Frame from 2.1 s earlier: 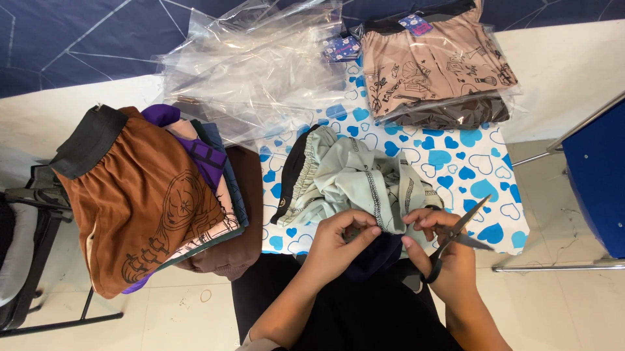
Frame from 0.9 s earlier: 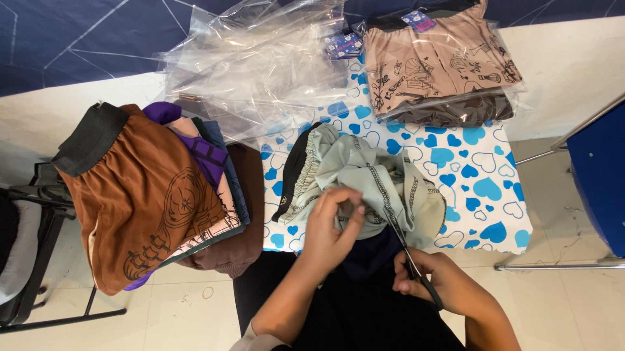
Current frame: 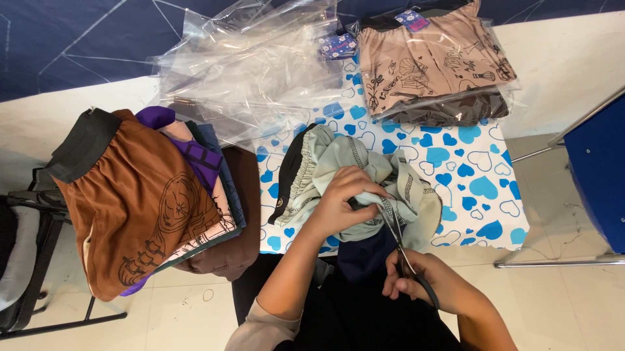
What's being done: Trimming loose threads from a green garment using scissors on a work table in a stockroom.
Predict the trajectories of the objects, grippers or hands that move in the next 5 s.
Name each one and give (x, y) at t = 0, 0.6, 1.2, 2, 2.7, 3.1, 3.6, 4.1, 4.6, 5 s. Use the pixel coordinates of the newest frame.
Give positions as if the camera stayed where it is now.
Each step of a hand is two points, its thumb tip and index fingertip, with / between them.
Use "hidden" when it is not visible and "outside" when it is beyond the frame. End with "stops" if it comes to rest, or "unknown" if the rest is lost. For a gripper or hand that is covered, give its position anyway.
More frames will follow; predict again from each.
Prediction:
black-handled scissors: (402, 254) (389, 242) (387, 238) (389, 241) (387, 236) (388, 235) (386, 235) (383, 249) (472, 244) (463, 236)
right hand: (392, 282)/(391, 279) (376, 265)/(378, 264) (374, 261)/(381, 263) (384, 277)/(380, 268) (385, 267)/(380, 262) (384, 266)/(389, 264) (386, 269)/(384, 264) (372, 285)/(381, 276) (412, 247)/(434, 236) (408, 230)/(430, 223)

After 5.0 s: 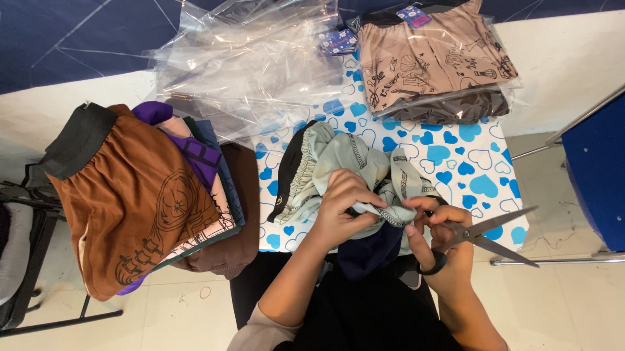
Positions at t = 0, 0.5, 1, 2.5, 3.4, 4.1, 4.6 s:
pale green garment: (359, 177) (359, 176) (360, 178) (362, 182) (361, 183) (364, 185) (371, 184)
black-handled scissors: (467, 234) (451, 241) (448, 242) (501, 242) (511, 246) (538, 244) (572, 225)
left hand: (378, 207)/(383, 204) (374, 196)/(371, 204) (367, 199)/(354, 204) (381, 224)/(363, 212) (370, 247)/(361, 232) (349, 230)/(356, 213) (358, 240)/(361, 203)
right hand: (411, 228)/(434, 222) (402, 237)/(424, 230) (401, 239)/(420, 232) (438, 229)/(461, 226) (444, 229)/(469, 228) (466, 224)/(494, 225) (501, 214)/(532, 209)

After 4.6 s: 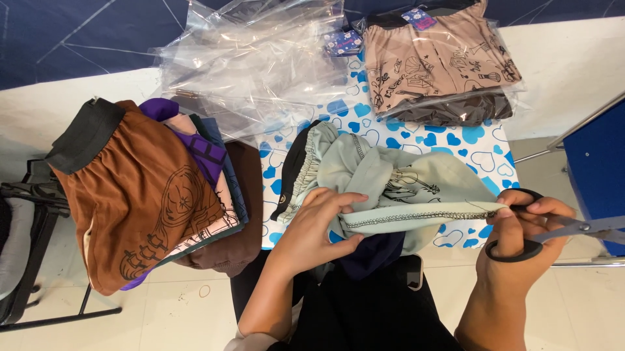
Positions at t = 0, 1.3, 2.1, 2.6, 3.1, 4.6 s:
pale green garment: (376, 183) (366, 183) (360, 179) stops
black-handled scissors: (576, 227) (452, 245) (445, 229) (428, 255) (383, 235) (383, 235)
left hand: (362, 239)/(366, 202) (301, 180)/(302, 171) (371, 229)/(362, 223) (360, 224)/(359, 219) (371, 236)/(370, 220) (370, 238)/(369, 220)
right hand: (505, 215)/(536, 210) (408, 242)/(422, 234) (392, 235)/(410, 228) (394, 248)/(405, 220) (368, 266)/(382, 228) (369, 253)/(385, 233)

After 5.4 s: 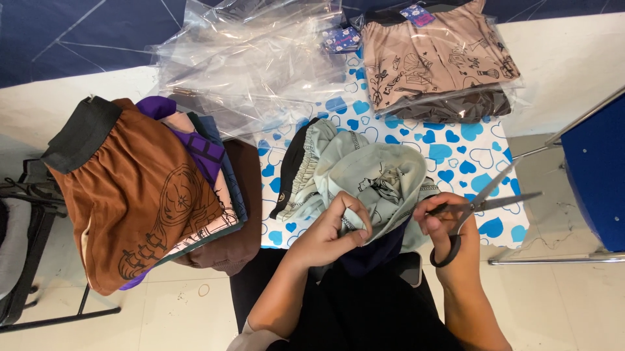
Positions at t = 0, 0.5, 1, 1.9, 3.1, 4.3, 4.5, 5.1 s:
black-handled scissors: (472, 207) (467, 202) (448, 188) (442, 194) (441, 164) (441, 164) (441, 164) (442, 174)
left hand: (369, 236)/(360, 223) (323, 223)/(324, 217) (310, 187)/(306, 173) (367, 220)/(364, 211) (362, 241)/(362, 226) (411, 206)/(416, 210) (398, 198)/(404, 202) (383, 194)/(395, 195)
right hand: (429, 215)/(432, 200) (432, 195)/(452, 191) (410, 199)/(422, 192) (425, 203)/(455, 168) (440, 150)/(439, 147) (487, 158)/(489, 150) (447, 176)/(457, 160) (441, 196)/(458, 176)

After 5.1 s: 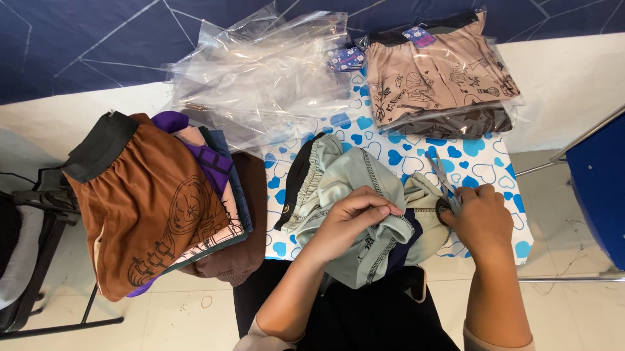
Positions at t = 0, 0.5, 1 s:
black-handled scissors: (446, 190) (459, 195) (479, 251)
left hand: (388, 209)/(399, 210) (400, 220)/(413, 217) (403, 216)/(416, 214)
right hand: (445, 212)/(462, 192) (468, 219)/(465, 197) (490, 301)/(476, 251)

